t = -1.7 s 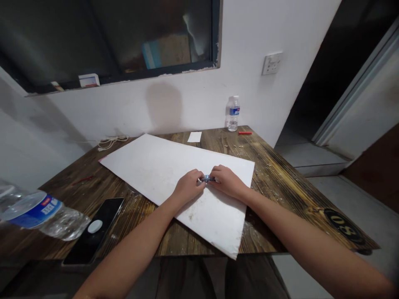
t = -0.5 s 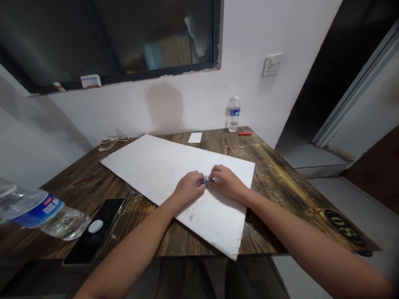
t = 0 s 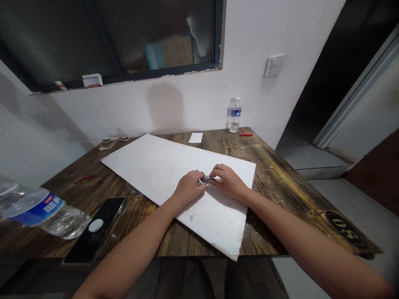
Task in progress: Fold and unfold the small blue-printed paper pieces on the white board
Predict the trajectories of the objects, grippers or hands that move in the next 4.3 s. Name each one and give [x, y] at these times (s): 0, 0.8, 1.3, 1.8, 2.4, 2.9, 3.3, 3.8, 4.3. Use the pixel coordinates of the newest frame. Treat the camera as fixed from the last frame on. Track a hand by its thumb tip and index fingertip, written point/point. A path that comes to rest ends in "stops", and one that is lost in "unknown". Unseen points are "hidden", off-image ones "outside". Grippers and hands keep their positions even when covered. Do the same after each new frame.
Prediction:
left hand: [204, 183]/[205, 183] [203, 184]/[205, 184] [203, 185]/[205, 184] [204, 184]/[205, 184] [204, 181]/[204, 182] [209, 176]/[213, 173] [204, 170]/[207, 173] [212, 178]/[210, 181] [208, 174]/[208, 178]
right hand: [209, 181]/[210, 180] [210, 183]/[210, 183] [211, 184]/[212, 184] [211, 184]/[212, 185] [210, 180]/[212, 182] [209, 174]/[210, 179] [210, 172]/[212, 178] [208, 181]/[209, 176] [212, 171]/[215, 174]

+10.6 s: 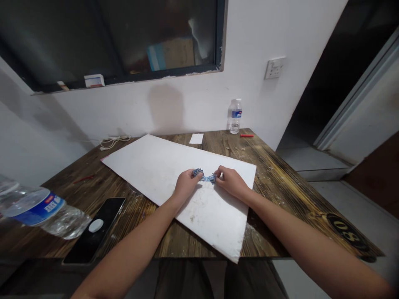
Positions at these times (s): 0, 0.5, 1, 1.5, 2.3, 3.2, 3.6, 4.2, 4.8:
small stack of blue-printed paper pieces: [198, 173] [200, 174] [200, 174] [200, 174] [206, 174] [200, 171] [199, 171] [203, 174] [204, 175]
left hand: [203, 174]/[201, 177] [207, 175]/[205, 178] [207, 175]/[204, 178] [206, 175]/[203, 177] [213, 180]/[213, 179] [206, 174]/[205, 176] [205, 173]/[204, 175] [208, 177]/[206, 180] [209, 178]/[207, 182]
right hand: [218, 179]/[217, 179] [219, 177]/[219, 177] [217, 174]/[217, 174] [214, 176]/[213, 178] [212, 177]/[215, 177] [216, 169]/[217, 174] [213, 178]/[216, 180] [211, 174]/[213, 174] [213, 171]/[213, 174]

